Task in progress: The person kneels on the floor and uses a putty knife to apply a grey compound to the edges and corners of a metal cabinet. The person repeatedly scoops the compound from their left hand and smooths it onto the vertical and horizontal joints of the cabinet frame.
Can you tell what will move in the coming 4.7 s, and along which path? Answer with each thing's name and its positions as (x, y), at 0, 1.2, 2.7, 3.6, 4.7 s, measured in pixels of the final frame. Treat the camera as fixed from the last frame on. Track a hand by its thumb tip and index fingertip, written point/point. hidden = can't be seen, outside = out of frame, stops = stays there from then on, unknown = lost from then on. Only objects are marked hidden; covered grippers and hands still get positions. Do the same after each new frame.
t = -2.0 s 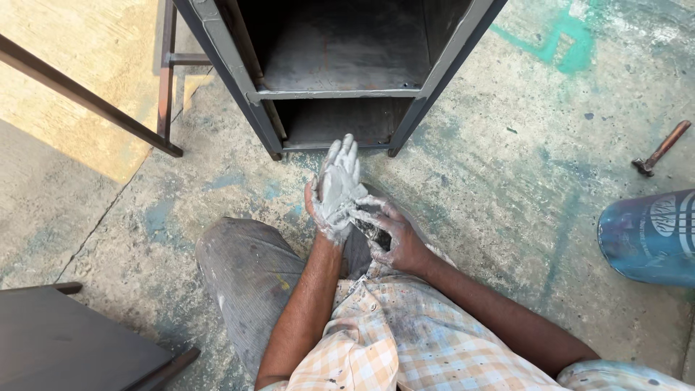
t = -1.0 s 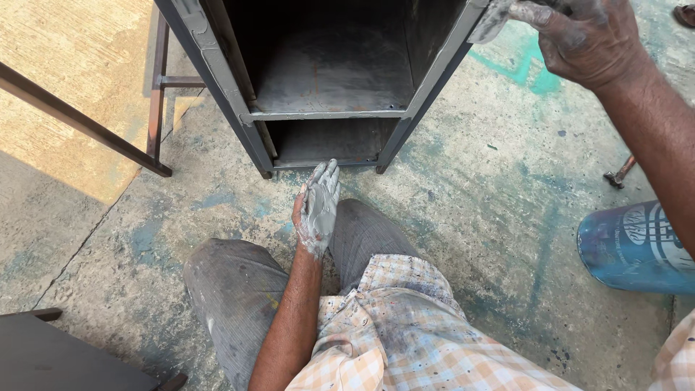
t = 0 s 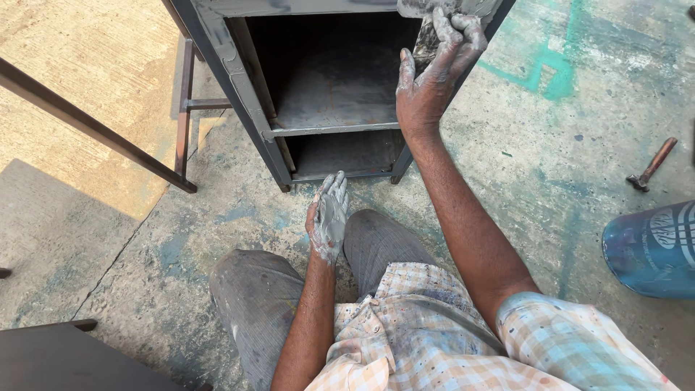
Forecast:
metal putty knife: (434, 20) (481, 26) (462, 97) (466, 109) (381, 215)
left hand: (314, 200)/(332, 176) (318, 193)/(336, 174) (317, 203)/(339, 182) (310, 202)/(342, 174) (327, 197)/(357, 170)
right hand: (405, 50)/(453, 22) (494, 71)/(485, 42) (452, 132)/(458, 107) (475, 131)/(465, 110) (399, 223)/(385, 211)

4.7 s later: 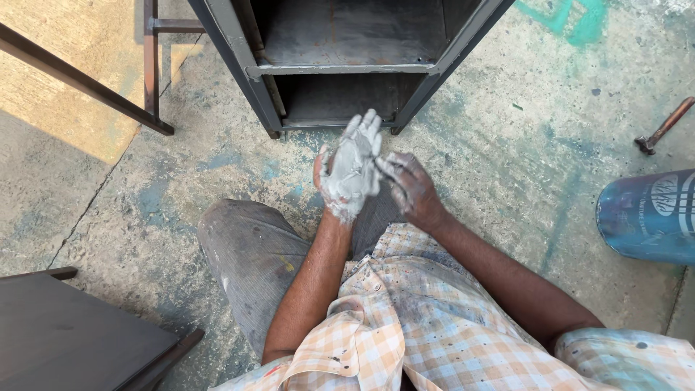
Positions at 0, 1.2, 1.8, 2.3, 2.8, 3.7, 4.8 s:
metal putty knife: (382, 171) (382, 189) (456, 129) (434, 119) (470, 54) (431, 157) (366, 204)
left hand: (323, 148)/(358, 117) (330, 143)/(344, 109) (314, 160)/(335, 131) (308, 162)/(329, 139) (311, 159)/(333, 134) (364, 157)/(387, 126) (330, 140)/(335, 148)
right hand: (401, 181)/(387, 167) (393, 204)/(385, 187) (454, 148)/(464, 125) (431, 141)/(449, 119) (461, 96)/(484, 55) (438, 180)/(439, 163) (379, 204)/(361, 196)

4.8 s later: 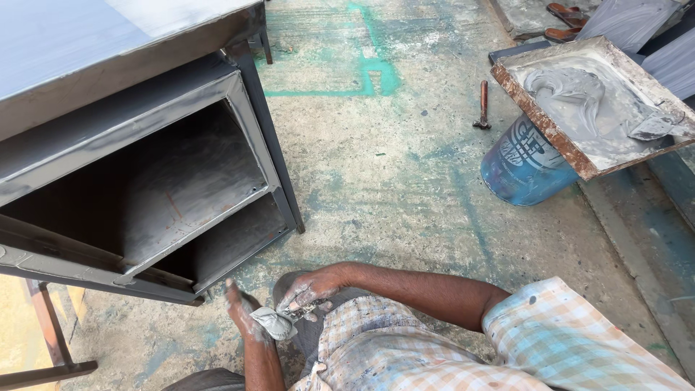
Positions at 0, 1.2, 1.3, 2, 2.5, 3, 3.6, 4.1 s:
metal putty knife: (282, 320) (274, 278) (280, 275) (298, 263) (269, 265) (233, 334) (154, 313) outside
left hand: (228, 283)/(243, 283) (196, 306)/(213, 286) (209, 302)/(228, 289) (231, 288)/(251, 267) (243, 281)/(260, 263) (169, 335)/(174, 316) outside/(108, 359) (131, 370)/(135, 342)
right hand: (291, 313)/(276, 315) (296, 295)/(279, 277) (293, 286)/(281, 265) (297, 276)/(292, 256) (283, 274)/(275, 261) (247, 315)/(232, 317) (198, 311)/(154, 312) (14, 294)/outside

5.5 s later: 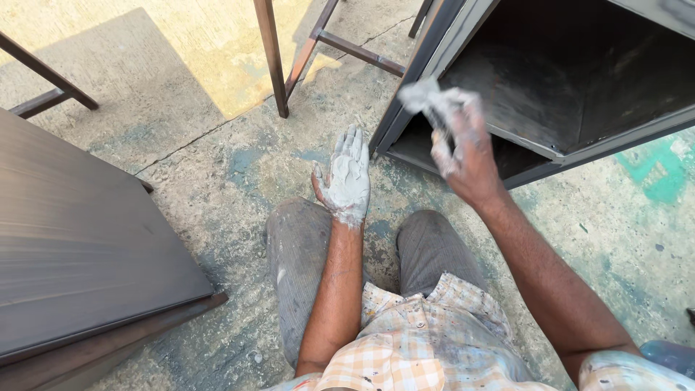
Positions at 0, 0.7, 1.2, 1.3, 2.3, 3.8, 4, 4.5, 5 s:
metal putty knife: (428, 104) (470, 21) (416, 95) (400, 122) (532, 14) (447, 98) (448, 164) (558, 200) (518, 184)
left hand: (312, 165)/(344, 132) (320, 162)/(347, 138) (327, 159)/(348, 142) (334, 156)/(356, 144) (323, 160)/(344, 139) (330, 160)/(350, 139) (334, 162)/(355, 141) (369, 168)/(394, 153) (365, 170)/(388, 155)
right hand: (443, 147)/(433, 113) (462, 40)/(511, 15) (404, 129)/(421, 99) (394, 152)/(406, 125) (534, 27)/outside (450, 131)/(453, 107) (459, 185)/(458, 165) (551, 216)/(567, 203) (488, 212)/(526, 198)

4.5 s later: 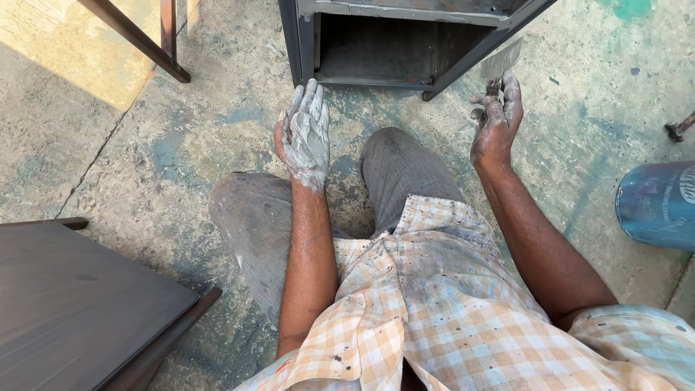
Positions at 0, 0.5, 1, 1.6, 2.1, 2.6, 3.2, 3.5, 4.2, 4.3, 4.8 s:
metal putty knife: (498, 68) (455, 63) (423, 47) (325, 35) (337, 23) (312, 90) (394, 55) (381, 41) (428, 45) (446, 46) (448, 136)
left hand: (279, 116)/(302, 84) (276, 120)/(297, 89) (262, 126)/(281, 95) (248, 121)/(262, 92) (249, 121)/(263, 93) (261, 119)/(287, 97) (249, 122)/(273, 87) (253, 122)/(274, 90) (270, 120)/(291, 92) (294, 112)/(318, 85) (407, 108)/(430, 89)
right hand: (495, 91)/(510, 68) (434, 107)/(467, 77) (401, 83)/(430, 58) (342, 78)/(336, 47) (321, 59)/(336, 30) (321, 129)/(319, 97) (385, 95)/(397, 61) (382, 87)/(383, 55) (433, 85)/(432, 53) (443, 93)/(440, 64) (453, 162)/(449, 140)

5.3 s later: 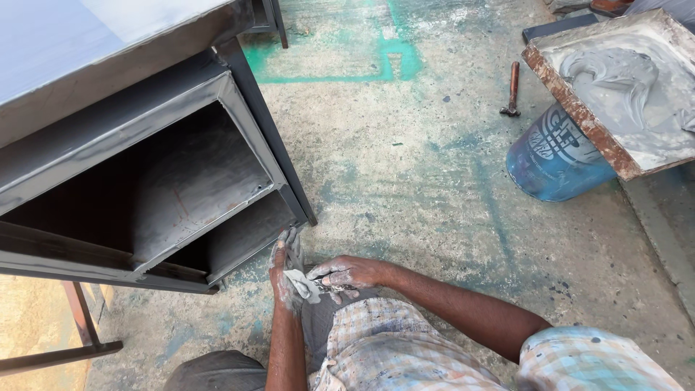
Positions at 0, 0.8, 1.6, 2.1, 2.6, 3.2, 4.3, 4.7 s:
metal putty knife: (311, 287) (258, 308) (249, 332) (253, 335) (263, 334) (273, 209) (274, 222) (268, 338)
left hand: (278, 247)/(285, 232) (210, 302)/(235, 269) (202, 326)/(222, 293) (204, 328)/(224, 293) (182, 351)/(199, 303) (191, 338)/(211, 297) (203, 327)/(221, 290) (176, 349)/(198, 301)

